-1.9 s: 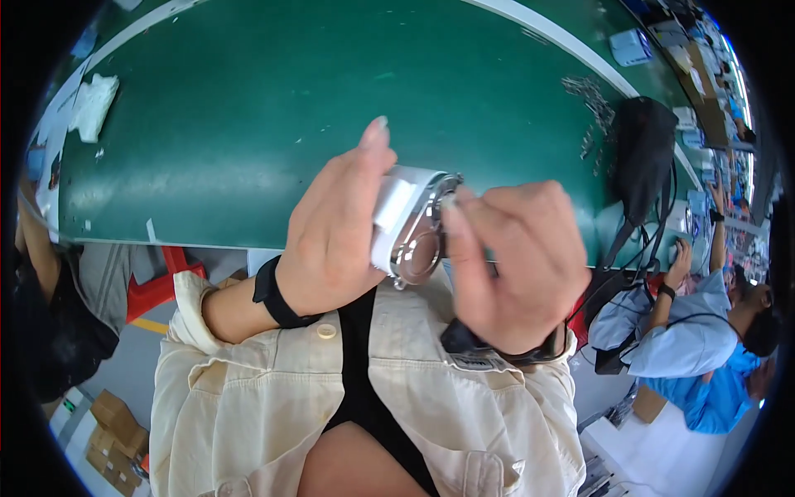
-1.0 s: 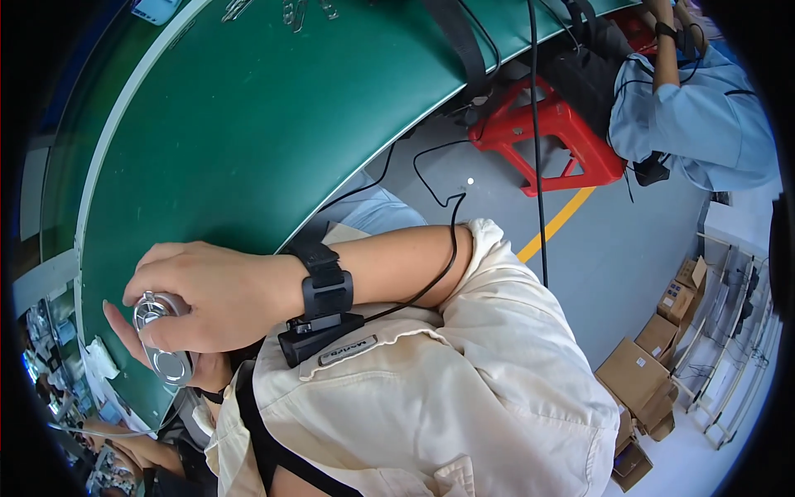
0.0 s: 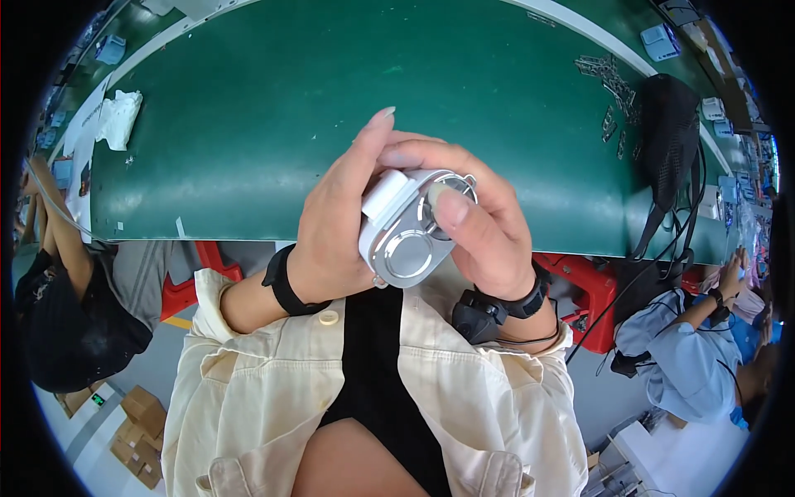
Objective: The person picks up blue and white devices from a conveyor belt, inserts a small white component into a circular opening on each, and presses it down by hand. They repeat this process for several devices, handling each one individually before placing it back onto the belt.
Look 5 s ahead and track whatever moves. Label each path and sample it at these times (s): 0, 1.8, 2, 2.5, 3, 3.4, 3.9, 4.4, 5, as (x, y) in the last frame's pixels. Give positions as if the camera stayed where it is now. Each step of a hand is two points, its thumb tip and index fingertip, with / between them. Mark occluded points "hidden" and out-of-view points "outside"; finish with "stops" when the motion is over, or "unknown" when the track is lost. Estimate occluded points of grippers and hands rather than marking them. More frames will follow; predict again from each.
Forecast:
white device with silver top: (414, 227) (378, 215) (382, 210) (386, 161) outside stops
light blue device with dark blue top: (111, 48) (111, 48) (111, 48) (111, 48) (111, 48) (134, 21) (148, 21) (149, 44) (256, 38)
left hand: (431, 225)/(387, 111) (417, 212)/(309, 118) (415, 204)/(313, 122) (434, 221)/(322, 122) (114, 86)/(77, 99) (150, 4)/(109, 43) (158, 8)/(134, 28) (143, 27)/(137, 24) (370, 144)/outside
right hand: (467, 202)/(384, 153) (420, 221)/(429, 193) (421, 212)/(429, 185) (370, 203)/(364, 85) outside outside outside outside (439, 212)/(404, 66)

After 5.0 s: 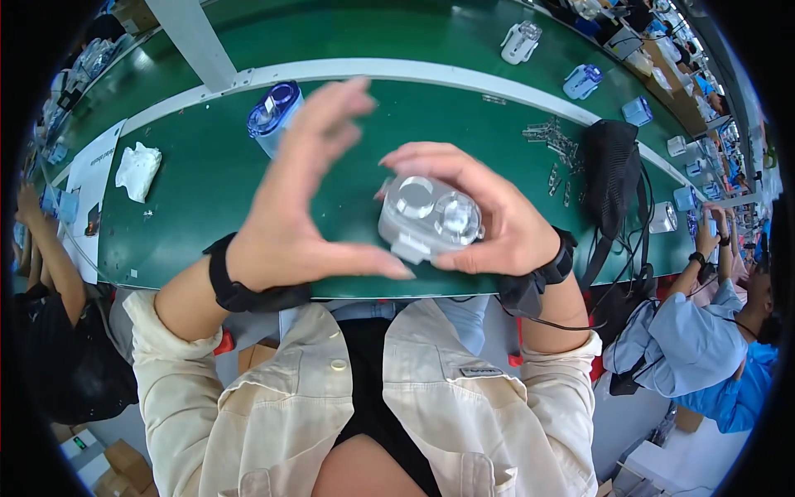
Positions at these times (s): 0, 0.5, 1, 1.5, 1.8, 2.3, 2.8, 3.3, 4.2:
white device with silver top: (429, 217) (415, 236) (422, 258) (416, 243) (419, 243) (419, 238) (418, 230) (420, 225) (407, 234)
left hand: (384, 221)/(335, 78) (430, 265)/(437, 181) (431, 270)/(436, 198) (425, 261)/(426, 183) (426, 260)/(426, 182) (427, 262)/(427, 180) (420, 243)/(422, 179) (418, 236)/(421, 176) (428, 274)/(417, 191)
right hand: (438, 268)/(407, 159) (469, 259)/(479, 207) (452, 239)/(460, 227) (439, 227)/(452, 210) (441, 224)/(454, 213) (453, 226)/(459, 209) (448, 231)/(451, 209) (436, 238)/(442, 206) (432, 197)/(406, 162)

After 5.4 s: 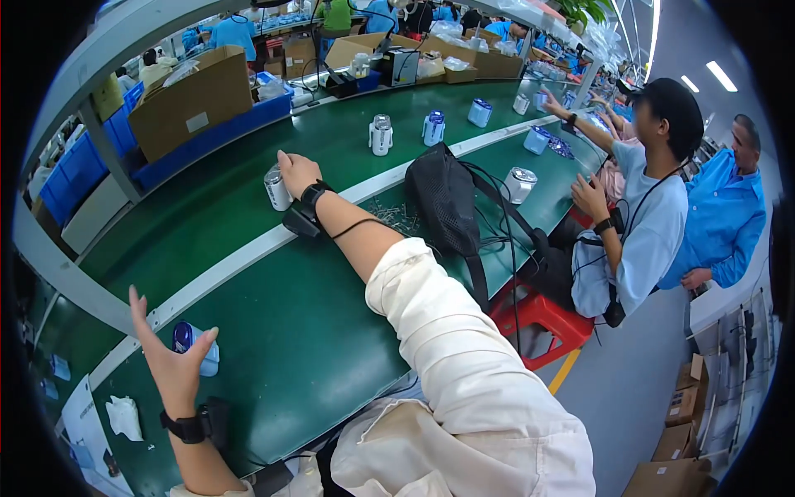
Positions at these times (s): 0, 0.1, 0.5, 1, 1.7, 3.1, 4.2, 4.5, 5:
white device with silver top: (277, 188) (273, 189) (273, 212) stops
light blue device with dark blue top: (196, 348) (196, 348) (195, 339) (235, 333) (264, 345) (260, 356) (262, 365) (251, 359) (265, 359)
left hand: (201, 331)/(128, 295) (205, 345)/(138, 289) (218, 360)/(182, 290) (264, 353)/(232, 301) (297, 377)/(254, 314) (287, 378)/(237, 329) (291, 388)/(254, 335) (279, 386)/(230, 329) (289, 383)/(245, 331)
right hand: (277, 153)/(283, 162) (269, 154)/(277, 162) (245, 226)/(243, 203) (248, 337)/(231, 322) (261, 335)/(242, 323) (272, 375)/(235, 320) (264, 370)/(223, 327) (257, 367)/(231, 322) (271, 373)/(229, 318)

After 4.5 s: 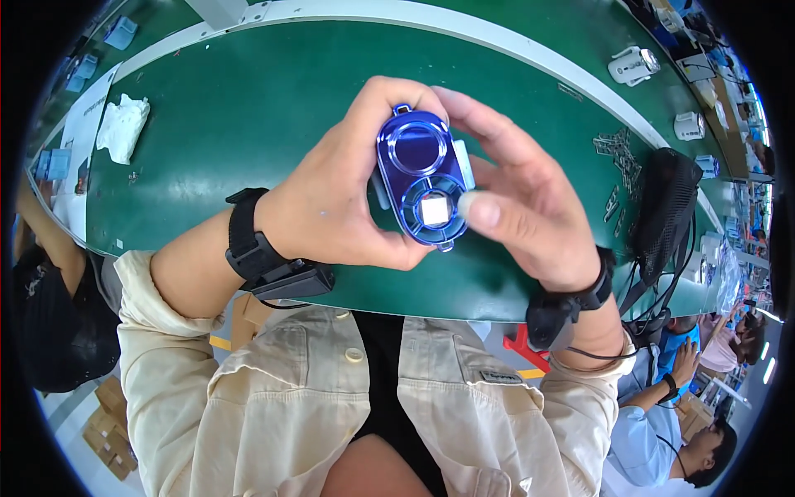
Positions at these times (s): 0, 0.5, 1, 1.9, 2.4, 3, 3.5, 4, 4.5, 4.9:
light blue device with dark blue top: (422, 176) (448, 197) (430, 139) (440, 185) (454, 171) (471, 23) outside outside stops
light blue device with dark blue top: (121, 32) (121, 32) (121, 32) (121, 32) (121, 32) (121, 32) (121, 32) (121, 32) outside hidden
left hand: (421, 241)/(439, 112) (430, 240)/(464, 140) (439, 197)/(426, 86) (445, 201)/(479, 124) (431, 198)/(469, 118) (438, 163)/(397, 49) (415, 88)/(394, 52) outside outside/(149, 13) unknown
right hand: (455, 223)/(438, 98) (468, 251)/(435, 90) (450, 202)/(442, 89) (468, 199)/(447, 101) (447, 165)/(420, 107) (505, 38)/(489, 23) outside/(614, 6) (423, 70)/(407, 26) (433, 69)/(417, 36) (443, 51)/(430, 25)

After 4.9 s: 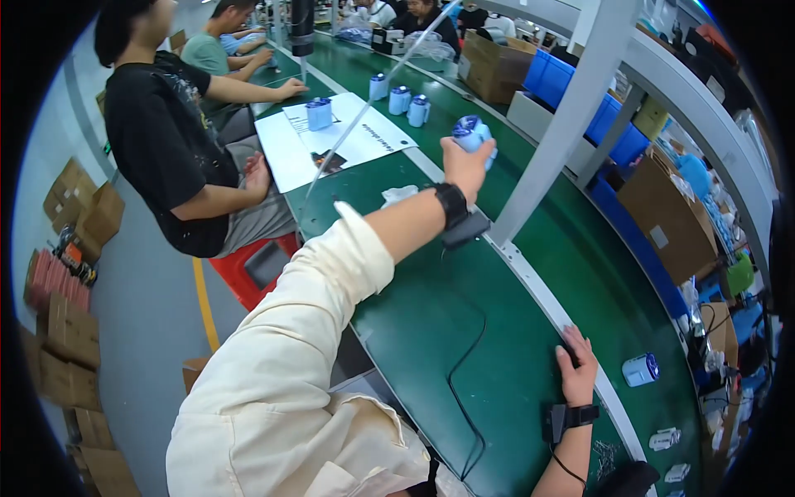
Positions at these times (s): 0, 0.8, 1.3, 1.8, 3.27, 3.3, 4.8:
light blue device with dark blue top: (473, 139) (532, 377) (524, 379) (527, 373) (541, 377) (539, 380) (530, 399)
left hand: (491, 146)/(462, 142) (502, 419)/(558, 354) (494, 408)/(536, 361) (510, 390)/(546, 349) (514, 405)/(541, 345) (509, 407)/(539, 351) (526, 358)/(528, 369)
right hand: (555, 353)/(561, 334) (517, 404)/(539, 351) (550, 403)/(563, 374) (536, 397)/(544, 394) (522, 395)/(549, 342) (523, 400)/(545, 345) (530, 440)/(521, 368)

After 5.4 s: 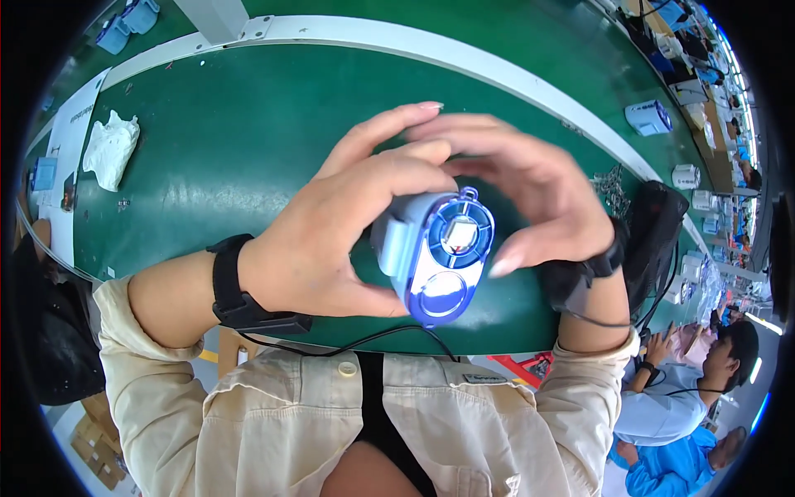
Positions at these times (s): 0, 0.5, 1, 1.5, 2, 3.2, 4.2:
light blue device with dark blue top: (437, 255) (423, 208) (422, 202) (423, 215) (420, 207) (409, 221) (413, 242)
left hand: (422, 299)/(454, 188) (417, 246)/(421, 142) (414, 240)/(418, 134) (413, 259)/(434, 153) (414, 255)/(428, 142) (407, 264)/(440, 168) (412, 281)/(442, 181)
right hand: (487, 274)/(436, 151) (471, 206)/(463, 159) (479, 196)/(468, 159) (479, 218)/(477, 189) (489, 227)/(489, 202) (467, 230)/(472, 197) (441, 214)/(388, 144)

